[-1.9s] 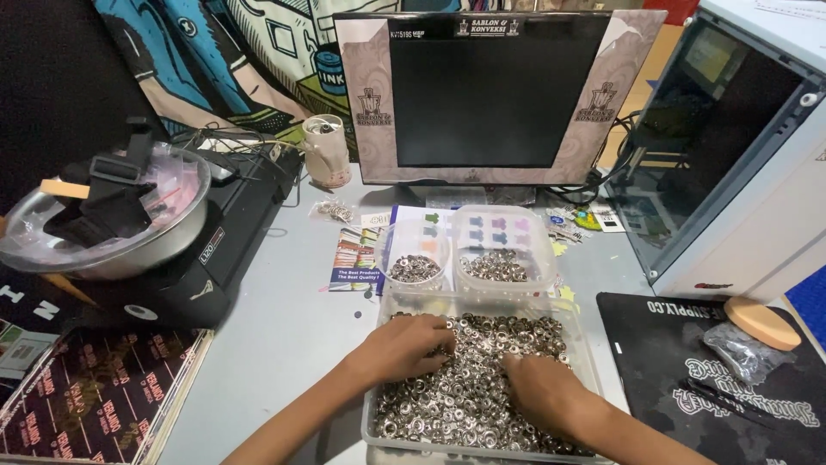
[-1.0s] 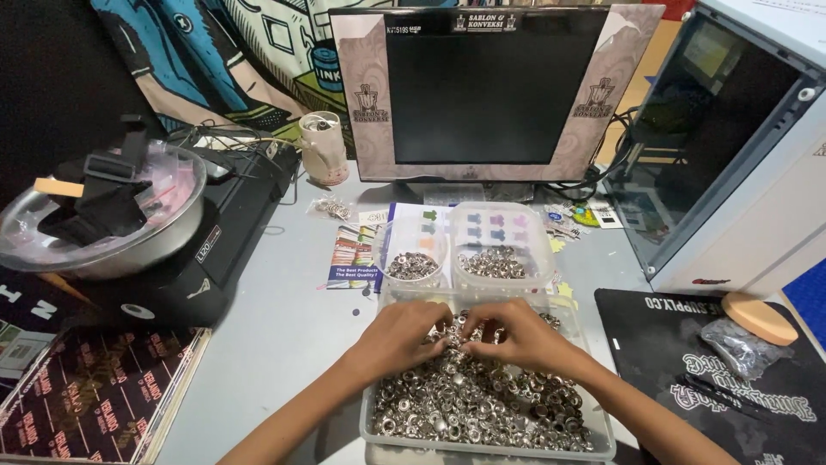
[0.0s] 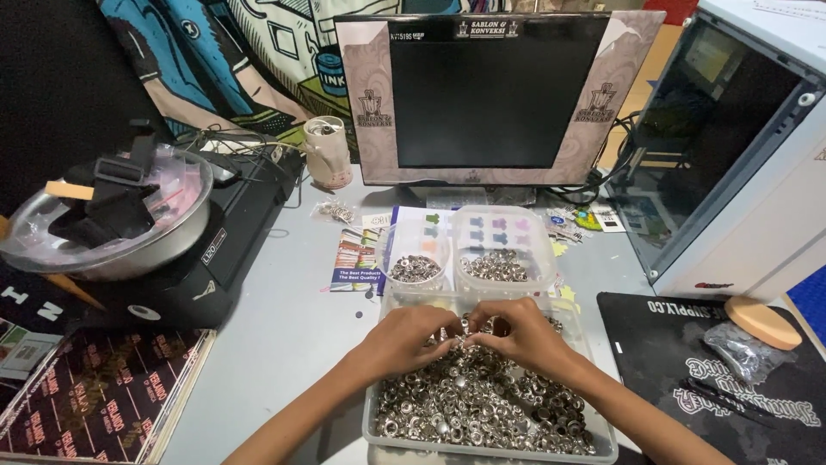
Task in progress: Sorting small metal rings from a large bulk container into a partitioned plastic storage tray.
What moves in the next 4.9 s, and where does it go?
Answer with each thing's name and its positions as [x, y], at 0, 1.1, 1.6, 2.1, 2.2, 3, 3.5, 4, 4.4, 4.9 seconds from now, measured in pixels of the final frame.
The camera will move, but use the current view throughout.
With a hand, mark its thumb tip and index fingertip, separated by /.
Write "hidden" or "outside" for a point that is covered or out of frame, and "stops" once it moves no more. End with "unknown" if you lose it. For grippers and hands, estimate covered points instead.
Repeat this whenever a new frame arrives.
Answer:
small silver metal ring: [463, 338] [412, 262] hidden hidden hidden hidden hidden hidden hidden hidden
small silver metal ring: hidden hidden [462, 380] [464, 329] [462, 327] [459, 332] [495, 294] hidden hidden hidden
left hand: [449, 343]/[453, 335] [408, 269]/[409, 261] [463, 340]/[473, 312] [459, 345]/[461, 329] [459, 341]/[458, 325] [456, 340]/[459, 335] [450, 395]/[459, 370] [437, 365]/[448, 364] [445, 370]/[454, 364] [448, 364]/[453, 359]
right hand: [471, 340]/[471, 332] [466, 358]/[458, 352] [473, 382]/[466, 369] [474, 335]/[470, 329] [471, 332]/[467, 327] [468, 346]/[459, 334] [498, 300]/[486, 292] [466, 389]/[453, 384] [487, 442]/[477, 427] [494, 342]/[489, 335]

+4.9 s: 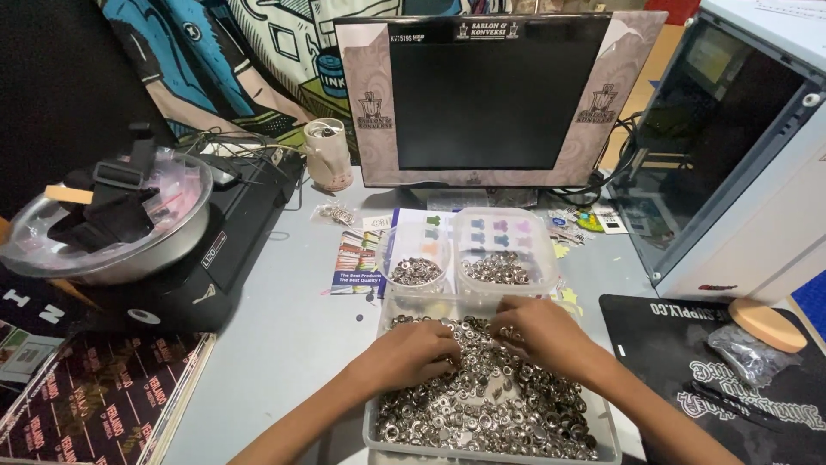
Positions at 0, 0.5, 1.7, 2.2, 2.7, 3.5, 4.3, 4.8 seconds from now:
left hand: [450, 367]/[455, 362] [464, 349]/[459, 337] [453, 363]/[450, 348] [461, 388]/[465, 343] [465, 414]/[437, 356] [449, 376]/[456, 349] [453, 355]/[454, 335] [453, 353]/[456, 333]
right hand: [496, 345]/[491, 338] [471, 340]/[465, 334] [505, 288]/[504, 262] [483, 377]/[468, 344] [524, 381]/[521, 372] [468, 354]/[464, 356] [479, 356]/[473, 355] [468, 356]/[467, 347]

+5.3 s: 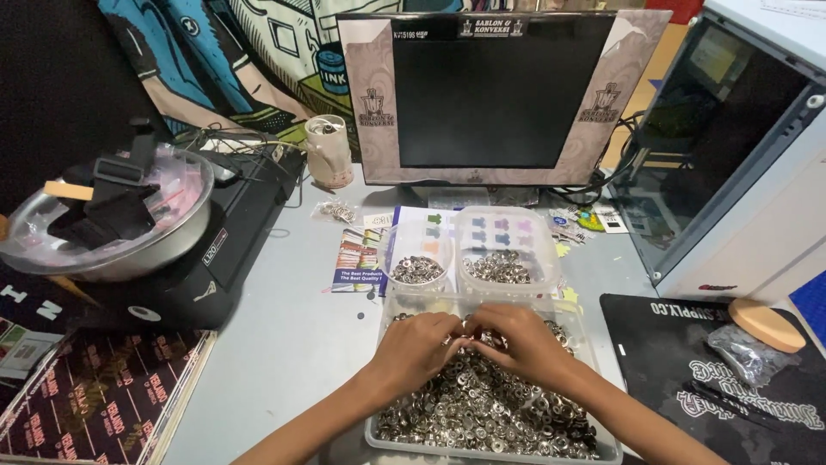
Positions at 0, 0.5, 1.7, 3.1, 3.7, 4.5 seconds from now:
small silver metal ring: [466, 337] [460, 336] [477, 335] [468, 319] [433, 279] hidden
left hand: [463, 345]/[463, 328] [461, 344]/[453, 337] [477, 346]/[486, 328] [463, 327]/[464, 318] [430, 289]/[438, 270] [459, 309]/[462, 294]
right hand: [467, 347]/[462, 334] [468, 383]/[501, 376] [481, 366]/[482, 361] [478, 326]/[471, 318] [467, 343]/[462, 341] [484, 341]/[482, 338]

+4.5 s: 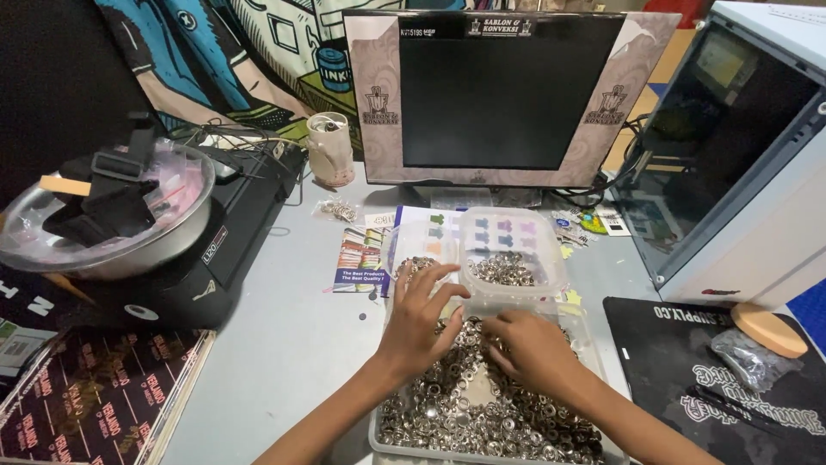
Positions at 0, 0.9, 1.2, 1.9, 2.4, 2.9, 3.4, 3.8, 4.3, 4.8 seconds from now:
left hand: [465, 311]/[468, 297] [476, 326]/[477, 307] [477, 326]/[476, 308] [475, 323]/[475, 312] [470, 328]/[474, 323] [476, 332]/[478, 328] [468, 319]/[476, 315] stops
right hand: [489, 344]/[486, 341] [481, 328]/[476, 308] [482, 328]/[478, 307] [491, 325]/[479, 320] [525, 294]/[519, 265] [491, 400]/[494, 379] [480, 333]/[474, 328] [486, 323]/[477, 320] [472, 365]/[461, 356] [473, 385]/[471, 376]

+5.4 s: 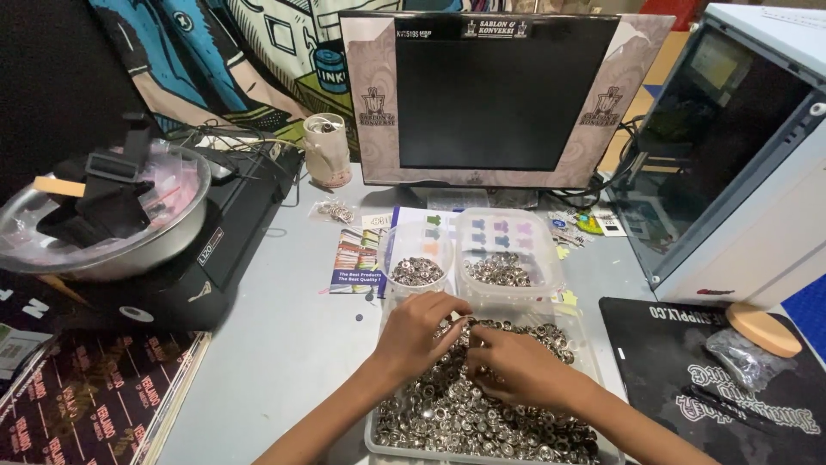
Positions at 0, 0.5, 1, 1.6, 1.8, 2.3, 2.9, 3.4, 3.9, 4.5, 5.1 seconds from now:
small silver metal ring: [467, 315] [471, 322] [482, 326] [421, 267] hidden hidden hidden hidden hidden hidden hidden
left hand: [467, 324]/[471, 313] [473, 325]/[476, 312] [478, 336]/[481, 322] [423, 276]/[421, 253] [434, 282]/[436, 259] [459, 322]/[465, 311] [462, 326]/[463, 323] [469, 334]/[470, 326] [471, 336]/[472, 326] [423, 273]/[423, 248] [465, 341]/[476, 322]
right hand: [478, 383]/[478, 377] [475, 340]/[476, 327] [477, 336]/[485, 325] [455, 415]/[446, 396] [468, 453]/[435, 440] [517, 373]/[511, 377] [478, 335]/[469, 331] [477, 343]/[476, 321] [478, 334]/[481, 319] [490, 347]/[461, 331] [470, 371]/[464, 367]

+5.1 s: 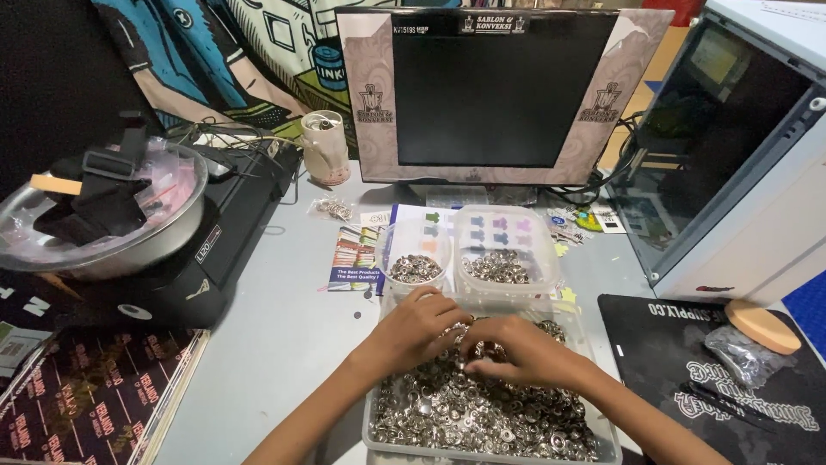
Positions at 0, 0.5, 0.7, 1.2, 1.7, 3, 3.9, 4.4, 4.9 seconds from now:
small silver metal ring: [463, 362] [464, 322] [465, 318] [494, 290] hidden hidden hidden hidden hidden
small silver metal ring: hidden hidden hidden hidden hidden hidden [464, 317] [464, 324] [505, 277]
left hand: [462, 338]/[473, 320] [459, 329]/[459, 320] [457, 325]/[460, 319] [450, 347]/[457, 329] [435, 352]/[437, 342] [435, 351]/[441, 342] [454, 330]/[456, 318] [456, 335]/[455, 319] [441, 350]/[453, 331]
right hand: [467, 368]/[461, 364] [472, 328]/[470, 321] [477, 328]/[469, 320] [503, 295]/[491, 285] [476, 348]/[471, 336] [484, 323]/[474, 323] [476, 324]/[466, 310] [478, 329]/[468, 326] [506, 286]/[502, 273]

